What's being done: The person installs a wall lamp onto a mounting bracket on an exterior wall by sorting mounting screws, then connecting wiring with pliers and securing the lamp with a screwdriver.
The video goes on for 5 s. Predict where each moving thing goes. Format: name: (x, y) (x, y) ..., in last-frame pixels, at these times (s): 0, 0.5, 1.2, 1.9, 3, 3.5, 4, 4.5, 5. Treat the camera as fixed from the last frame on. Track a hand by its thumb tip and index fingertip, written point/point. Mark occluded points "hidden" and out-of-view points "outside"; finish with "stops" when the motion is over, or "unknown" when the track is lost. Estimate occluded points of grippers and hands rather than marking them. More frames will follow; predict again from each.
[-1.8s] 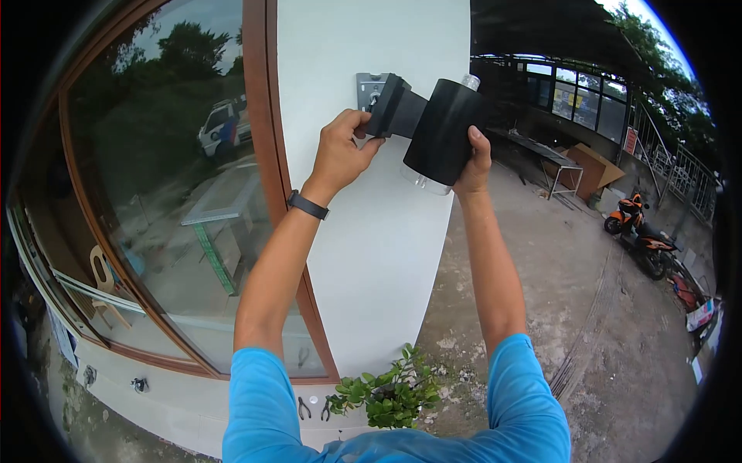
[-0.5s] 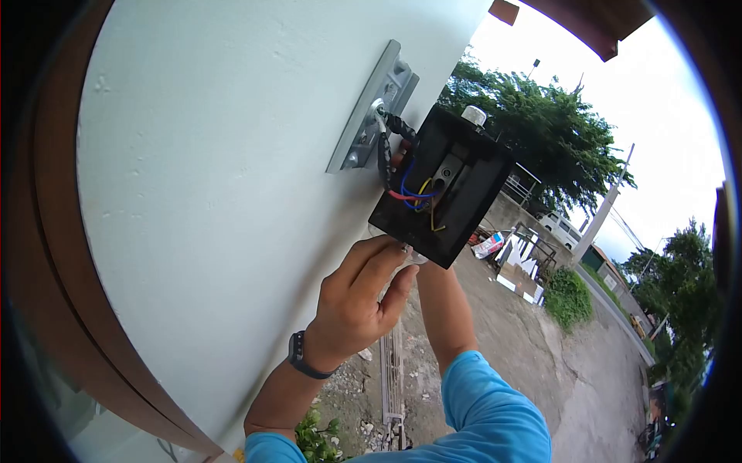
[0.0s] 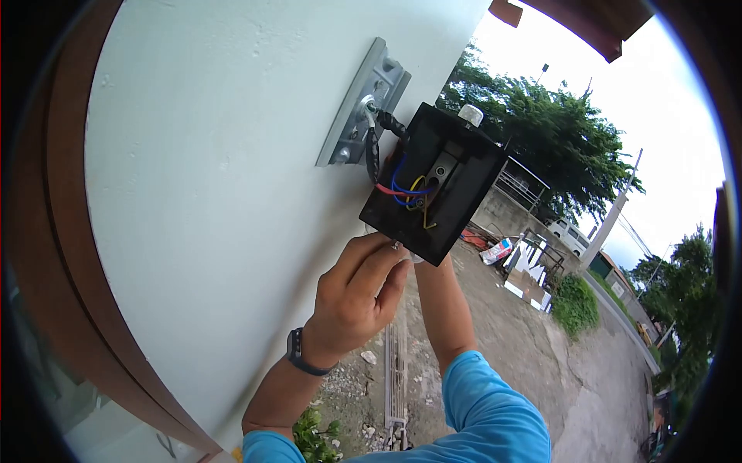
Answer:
black cylindrical wall lamp: (434, 183) (425, 179) (441, 183) (438, 190) (424, 185) (415, 184) (404, 184) (396, 203) (417, 227)
small silver mounting screw: (397, 244) (392, 243) (401, 246) (397, 250) (388, 249) (382, 245) hidden hidden hidden
left hand: (402, 266)/(400, 247) (403, 268)/(403, 250) (400, 267)/(400, 252) (399, 268)/(398, 256) (396, 271)/(399, 259) (392, 271)/(397, 257) (382, 291)/(379, 271) (393, 292)/(378, 259) (394, 298)/(374, 269)
right hand: (472, 180)/(442, 148) (479, 181)/(449, 151) (476, 176)/(449, 144) (473, 183)/(443, 147) (479, 192)/(447, 157) (474, 190)/(447, 159) (465, 189)/(434, 159) (449, 214)/(408, 179) (447, 237)/(415, 203)

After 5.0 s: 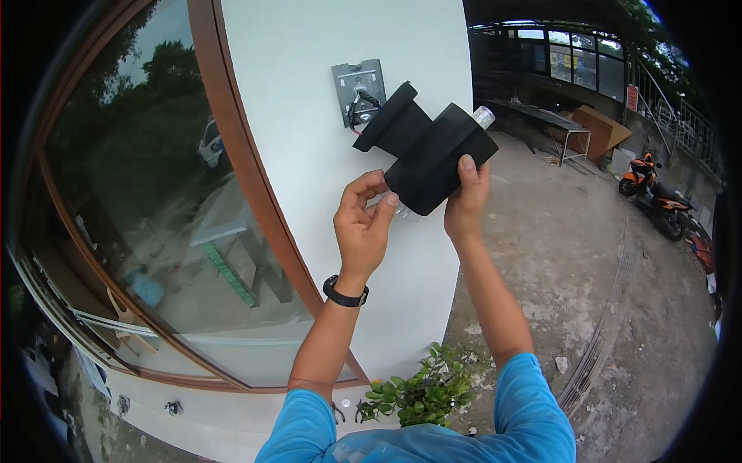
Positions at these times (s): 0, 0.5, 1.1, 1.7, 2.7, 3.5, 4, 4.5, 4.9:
black cylindrical wall lamp: (429, 152) (438, 151) (420, 192) (405, 213) hidden hidden hidden hidden hidden
left hand: (394, 197)/(380, 176) (403, 204)/(392, 181) (395, 224)/(377, 179) (365, 218)/(364, 195) outside/(403, 462) (527, 361)/(519, 365) (568, 227)/(565, 228) (535, 206)/(533, 209) (534, 135)/(532, 135)
right hand: (466, 158)/(464, 139) (455, 160)/(480, 135) (398, 237)/(473, 189) (376, 240)/(447, 217) (524, 428)/(535, 414) (595, 309)/(597, 308) (605, 278)/(606, 280) (571, 192)/(572, 195) (562, 187)/(563, 189)

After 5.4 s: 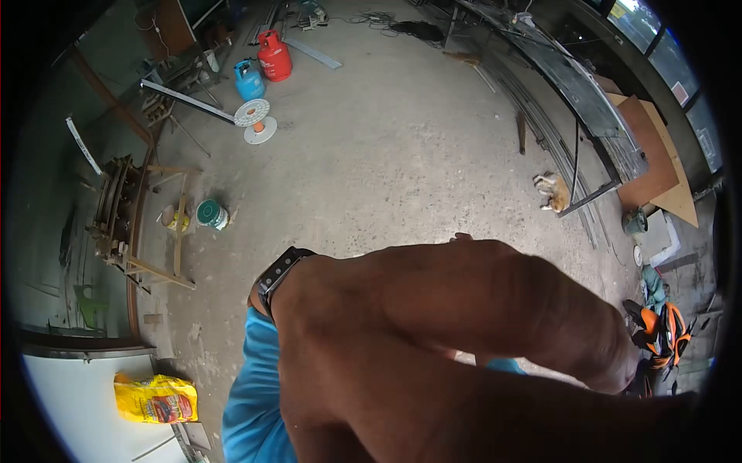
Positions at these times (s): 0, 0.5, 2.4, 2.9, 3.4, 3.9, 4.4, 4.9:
left hand: (501, 421)/(578, 453) (399, 3)/outside outside outside outside outside outside outside
right hand: (452, 239)/(456, 235) (447, 236)/(450, 239) outside outside outside outside outside outside

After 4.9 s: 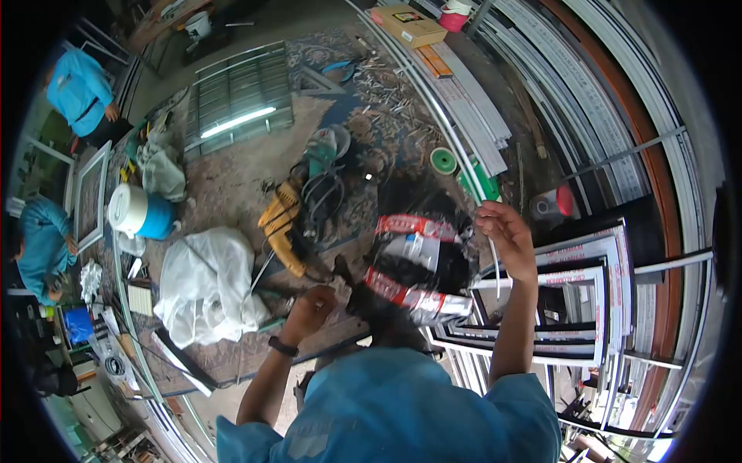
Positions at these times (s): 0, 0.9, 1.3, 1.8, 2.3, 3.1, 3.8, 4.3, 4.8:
left hand: (332, 306)/(332, 296) (397, 131)/(394, 129) (388, 94)/(387, 84) (383, 108)/(381, 101) (380, 111)/(374, 97) stops
right hand: (485, 229)/(486, 207) (406, 96)/(404, 95) (399, 98)/(398, 92) (409, 88)/(408, 87) (387, 98)/(385, 94) (382, 85)/(385, 86) (391, 74)/(388, 77) (391, 76)/(391, 77) (381, 83)/(382, 83)

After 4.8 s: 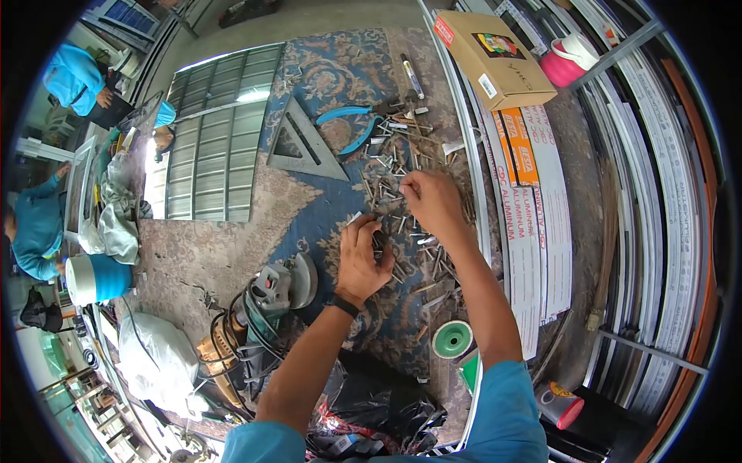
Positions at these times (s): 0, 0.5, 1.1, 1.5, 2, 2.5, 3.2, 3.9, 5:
right hand: (405, 187)/(408, 185) (406, 180)/(412, 175) (409, 180)/(412, 175) (395, 171)/(402, 166) (413, 180)/(416, 176) (429, 167)/(433, 164) (425, 172)/(425, 165) (407, 174)/(410, 171) (391, 158)/(392, 154)

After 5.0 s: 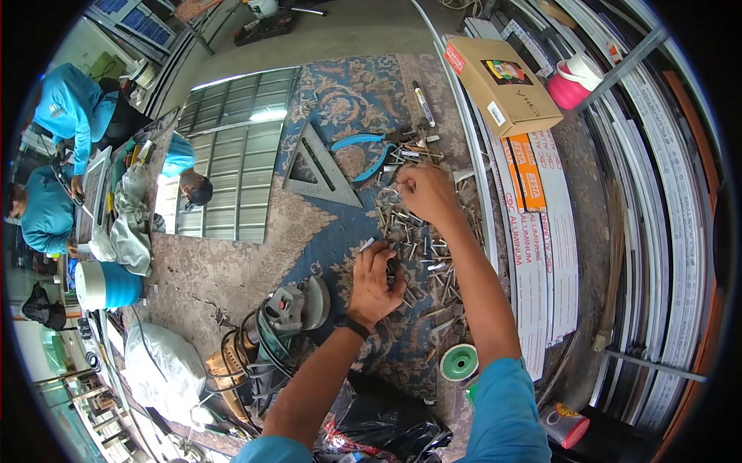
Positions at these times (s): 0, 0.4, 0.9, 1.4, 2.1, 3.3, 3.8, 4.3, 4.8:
right hand: (404, 186)/(405, 182) (463, 156)/(462, 149) (479, 164)/(473, 160) (491, 208)/(487, 200) (478, 257)/(483, 250) (442, 207)/(441, 203) (428, 202)/(425, 199) (403, 210)/(405, 210) (399, 215)/(404, 209)

